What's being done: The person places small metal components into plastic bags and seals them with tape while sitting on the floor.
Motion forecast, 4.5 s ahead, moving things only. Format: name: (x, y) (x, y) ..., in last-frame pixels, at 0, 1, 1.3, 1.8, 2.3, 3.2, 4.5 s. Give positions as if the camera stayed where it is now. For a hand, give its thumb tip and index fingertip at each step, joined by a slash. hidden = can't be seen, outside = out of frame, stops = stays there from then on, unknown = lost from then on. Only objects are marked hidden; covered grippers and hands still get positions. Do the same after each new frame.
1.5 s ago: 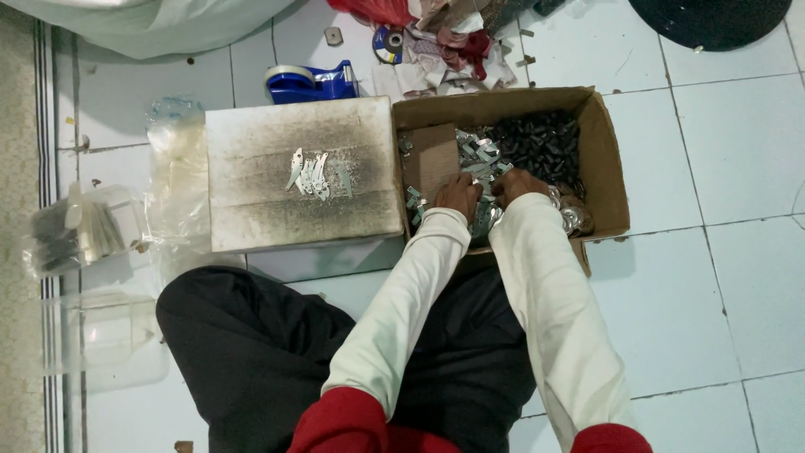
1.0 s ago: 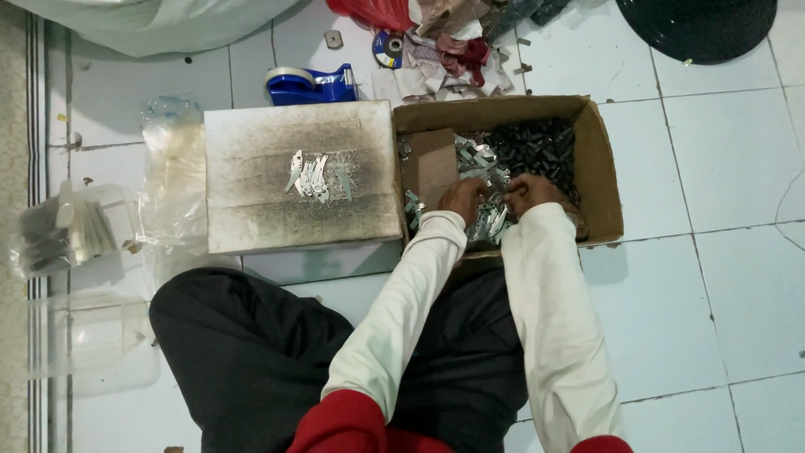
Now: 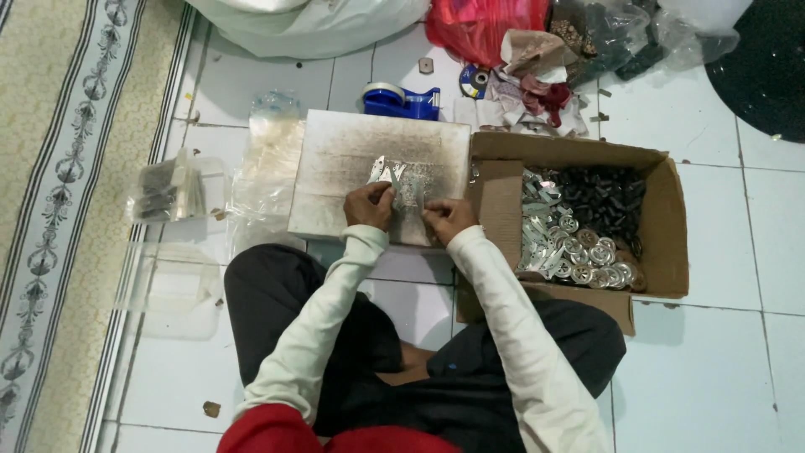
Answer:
flat silver metal plate: hidden hidden hidden hidden (543, 200) (403, 184) hidden
flat silver metal plate: hidden hidden hidden (581, 218) (562, 197) hidden hidden
left hand: (393, 190)/(390, 184) (525, 229)/(523, 231) (543, 219)/(542, 215) (558, 217)/(555, 231) (540, 203)/(538, 202) (408, 180)/(403, 172) (550, 236)/(547, 227)
right hand: (426, 211)/(429, 204) (556, 228)/(551, 227) (560, 230)/(560, 229) (581, 220)/(584, 213) (559, 212)/(567, 203) (484, 207)/(484, 196) (574, 217)/(574, 210)

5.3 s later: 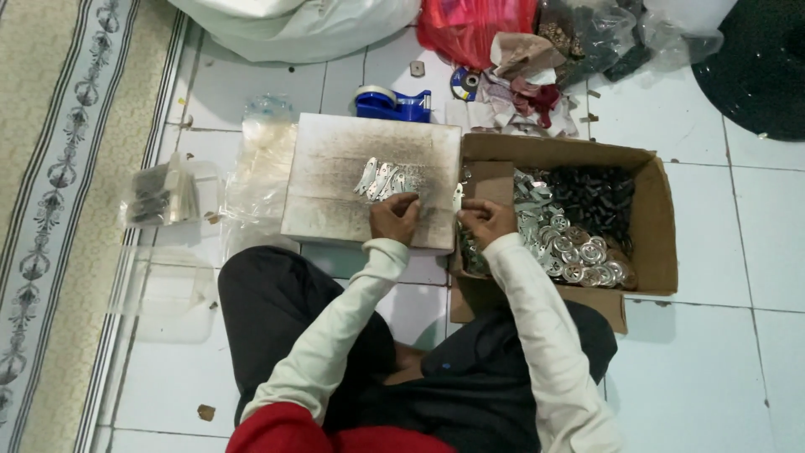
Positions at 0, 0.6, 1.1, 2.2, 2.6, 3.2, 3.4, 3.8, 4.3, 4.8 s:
flat silver metal plate: hidden hidden hidden hidden hidden (476, 206) (421, 208) hidden hidden hidden
flat silver metal plate: hidden hidden hidden hidden (574, 199) (544, 197) (477, 212) hidden hidden hidden
left hand: (418, 203)/(417, 194) (443, 200)/(444, 193) (531, 248)/(525, 236) (522, 252)/(519, 252) (538, 229)/(536, 230) (478, 196)/(478, 194) (421, 199)/(419, 193) (370, 157)/(364, 145) (525, 258)/(522, 251) (531, 240)/(521, 243)
right hand: (457, 213)/(464, 203) (528, 213)/(528, 204) (548, 236)/(540, 228) (555, 202)/(554, 198) (570, 194)/(570, 189) (542, 203)/(546, 194) (480, 209)/(483, 201) (451, 195)/(452, 180) (551, 253)/(545, 245) (545, 251)/(547, 250)

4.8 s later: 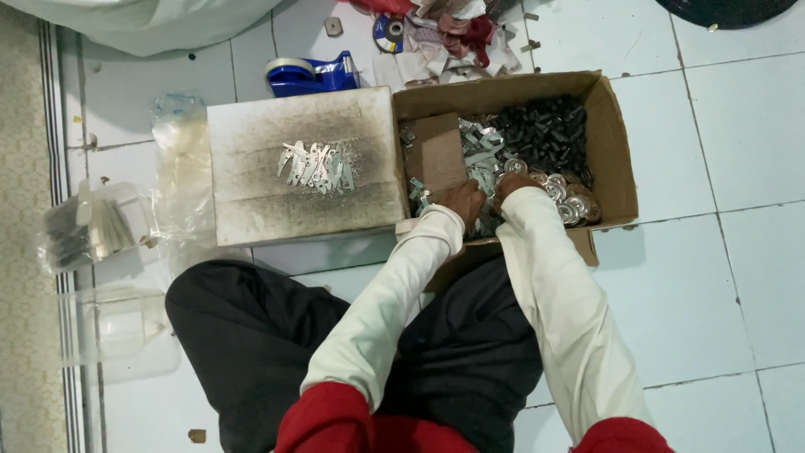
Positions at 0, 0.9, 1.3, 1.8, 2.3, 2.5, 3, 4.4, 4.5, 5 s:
flat silver metal plate: hidden (481, 180) (392, 177) (313, 175) hidden hidden hidden hidden hidden hidden
flat silver metal plate: hidden (513, 163) (451, 170) (346, 172) hidden hidden hidden hidden hidden hidden
flat silver metal plate: hidden hidden hidden hidden hidden hidden hidden (476, 183) (466, 183) (330, 177)
flat silver metal plate: hidden hidden hidden hidden hidden hidden hidden (509, 162) (494, 155) (359, 170)
left hand: (482, 191)/(475, 196) (467, 180)/(470, 179) (392, 194)/(392, 192) (310, 170)/(308, 169) (395, 188)/(403, 180) (477, 207)/(480, 202) (476, 214)/(476, 215) (475, 180)/(474, 177) (468, 179)/(468, 176) (326, 178)/(322, 171)
right hand: (498, 200)/(502, 198) (510, 159)/(515, 151) (453, 168)/(462, 160) (341, 170)/(348, 156) (502, 179)/(500, 167) (505, 203)/(503, 195) (500, 203)/(495, 190) (511, 164)/(515, 156) (497, 160)/(504, 154) (367, 179)/(369, 169)

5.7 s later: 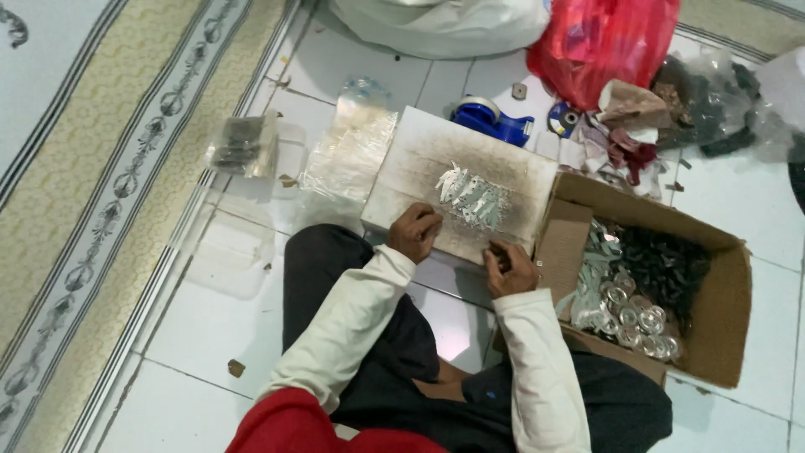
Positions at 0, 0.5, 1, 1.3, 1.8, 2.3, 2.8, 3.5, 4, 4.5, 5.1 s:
clear plastic bag: hidden hidden hidden (328, 195) (364, 135) (374, 177) (424, 177) (390, 198) (413, 175) (408, 169) (417, 160)
left hand: (439, 222)/(441, 221) (416, 216)/(422, 217) (386, 188)/(393, 192) (411, 199)/(414, 203) (411, 187)/(419, 180) (420, 199)/(400, 159) (382, 158)/(406, 141) (401, 190)/(382, 177) (423, 189)/(422, 178) (440, 195)/(430, 177) (427, 181)/(430, 177)
right hand: (487, 248)/(493, 242) (434, 200)/(440, 192) (350, 205)/(354, 197) (337, 171)/(344, 167) (385, 128)/(381, 120) (395, 157)/(398, 145) (454, 180)/(479, 173) (460, 197)/(481, 185) (428, 205)/(440, 197) (432, 188)/(436, 185) (445, 194)/(450, 195)

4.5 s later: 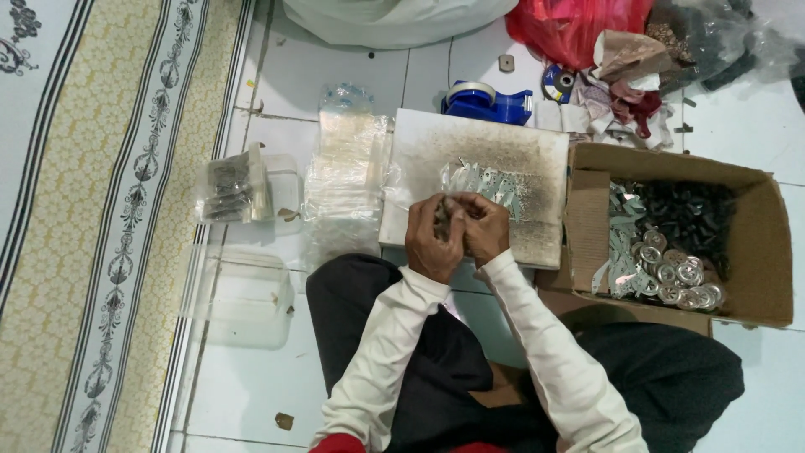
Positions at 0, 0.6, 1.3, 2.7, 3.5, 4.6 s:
clear plastic bag: (416, 189) (422, 176) (431, 172) (425, 173) stops
bunch of silver metal plates: (488, 185) (488, 185) (497, 194) (491, 204) hidden hidden
left hand: (458, 210)/(442, 194) (439, 197)/(441, 192) (455, 193)/(454, 188) (465, 198)/(465, 191) (452, 192)/(451, 184) (452, 192)/(452, 186)
right hand: (444, 203)/(448, 198) (457, 204)/(462, 202) (495, 210)/(524, 197) (508, 217)/(511, 205) (504, 197)/(513, 184) (490, 204)/(499, 197)

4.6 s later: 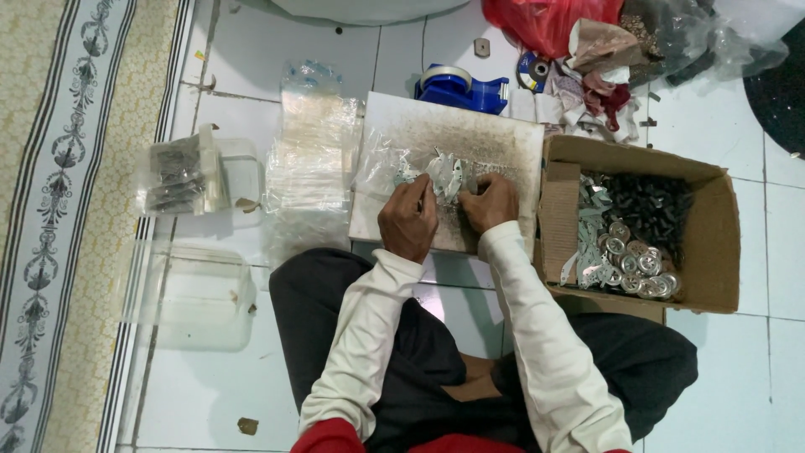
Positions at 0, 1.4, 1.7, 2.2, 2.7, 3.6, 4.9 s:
bunch of silver metal plates: hidden hidden (458, 182) (465, 183) (467, 180) (456, 199) hidden
right hand: (464, 195)/(473, 188) (483, 182)/(480, 167) (453, 198)/(473, 187) (464, 198)/(475, 187) (476, 196)/(483, 191) (470, 208)/(470, 198) (458, 186)/(476, 166)

